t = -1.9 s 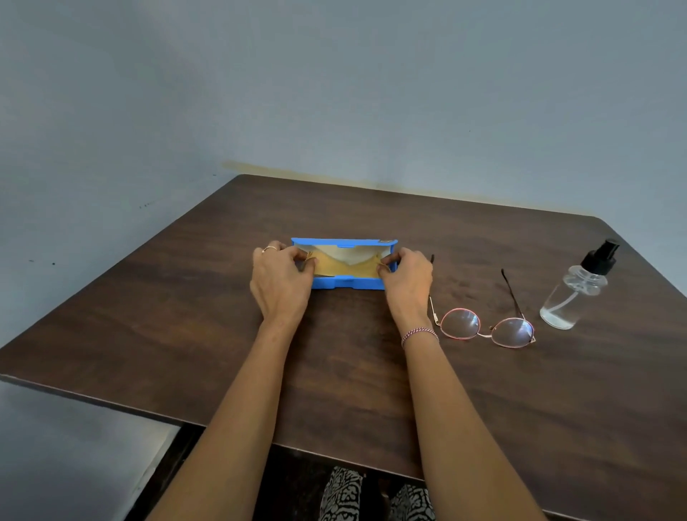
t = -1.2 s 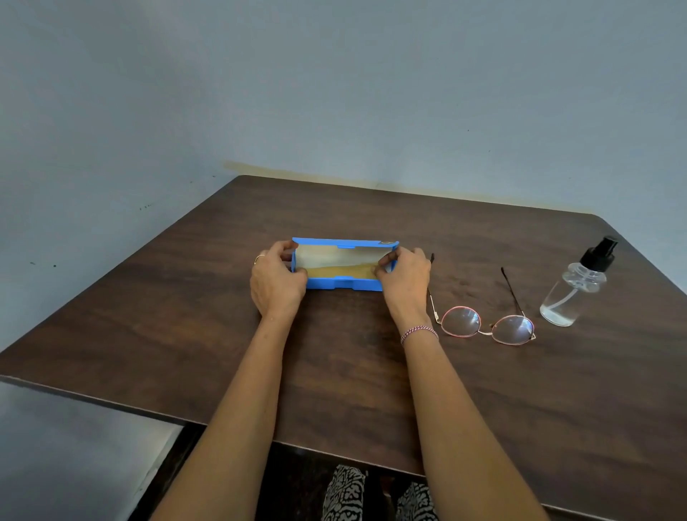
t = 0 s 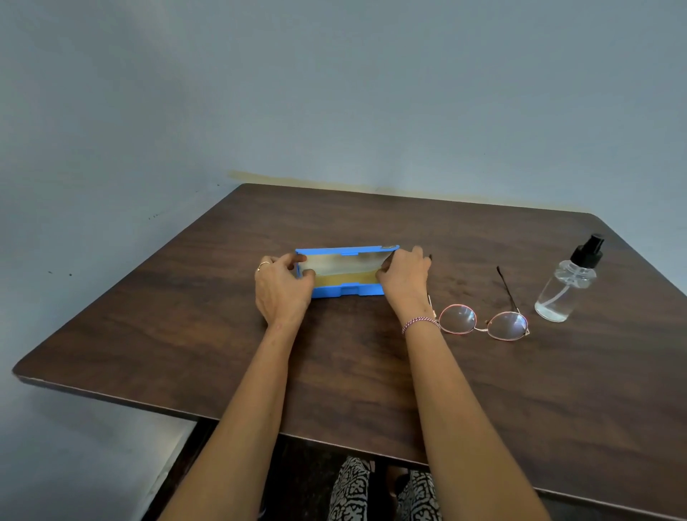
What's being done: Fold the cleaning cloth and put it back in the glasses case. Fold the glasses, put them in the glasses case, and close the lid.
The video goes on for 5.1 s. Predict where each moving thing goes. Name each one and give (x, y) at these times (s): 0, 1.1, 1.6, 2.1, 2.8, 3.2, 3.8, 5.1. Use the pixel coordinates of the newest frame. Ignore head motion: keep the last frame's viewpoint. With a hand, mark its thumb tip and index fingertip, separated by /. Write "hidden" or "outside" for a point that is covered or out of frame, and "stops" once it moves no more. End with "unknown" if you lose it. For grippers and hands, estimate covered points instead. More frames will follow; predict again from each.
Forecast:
round metal-framed glasses: (482, 324) (475, 322) (477, 318) (476, 312) (490, 314) (488, 312) (457, 305) (354, 267)
left hand: (307, 268)/(301, 254) (436, 308)/(429, 304) (433, 308)/(429, 293) (435, 301)/(434, 277) (437, 313)/(458, 295) (434, 311)/(454, 297) (408, 300)/(408, 292) (313, 275)/(322, 266)
right hand: (387, 265)/(390, 263) (538, 319)/(536, 321) (527, 314)/(535, 300) (531, 317)/(514, 305) (540, 311)/(554, 296) (538, 309)/(537, 295) (517, 300)/(501, 296) (398, 267)/(381, 266)

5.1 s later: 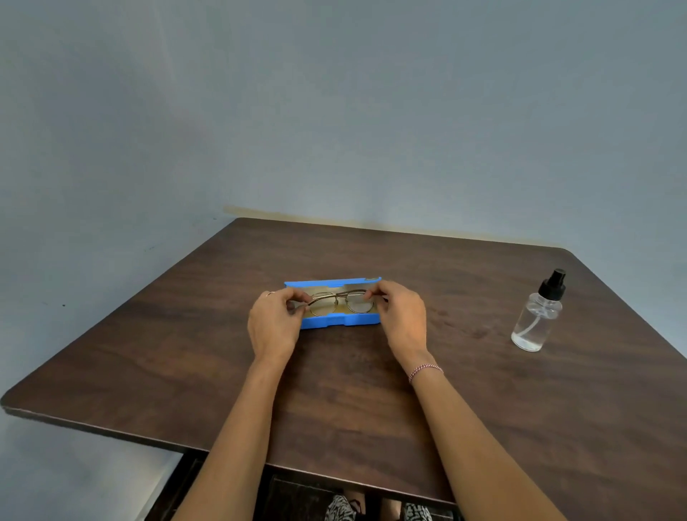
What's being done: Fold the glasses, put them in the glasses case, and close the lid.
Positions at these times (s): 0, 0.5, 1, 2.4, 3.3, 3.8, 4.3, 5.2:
blue glasses case: (335, 305) (335, 305) (335, 305) (338, 307) (343, 310) (340, 309) (339, 309) (385, 312)
left hand: (302, 306)/(310, 298) (301, 306)/(306, 298) (299, 304)/(305, 298) (326, 296)/(314, 269) (315, 299)/(316, 286) (319, 303)/(284, 284) (319, 307)/(290, 288) (351, 310)/(330, 277)
right hand: (382, 299)/(367, 297) (377, 306)/(366, 308) (373, 302)/(361, 294) (354, 296)/(361, 266) (365, 303)/(364, 292) (365, 305)/(391, 284) (364, 311)/(386, 288) (413, 309)/(437, 300)

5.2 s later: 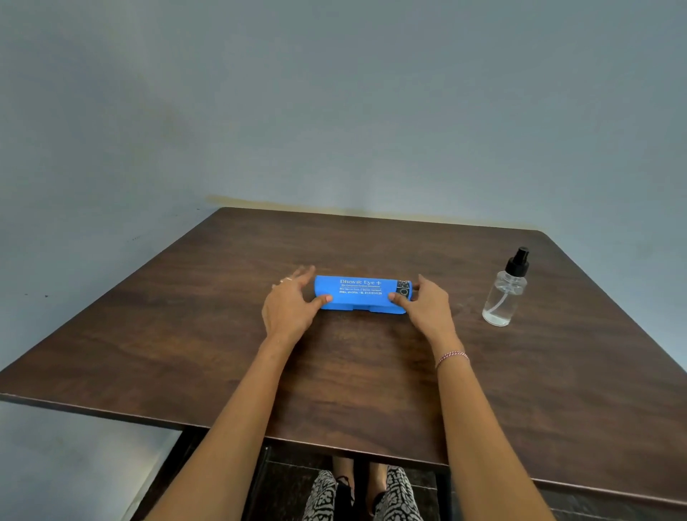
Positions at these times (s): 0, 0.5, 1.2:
clear spray bottle with black nozzle: (506, 290) (506, 290) (472, 285)
left hand: (330, 293)/(310, 262) (481, 294)/(466, 265) (472, 296)/(459, 279)
right hand: (389, 290)/(413, 282) (514, 303)/(535, 284) (469, 303)/(477, 289)

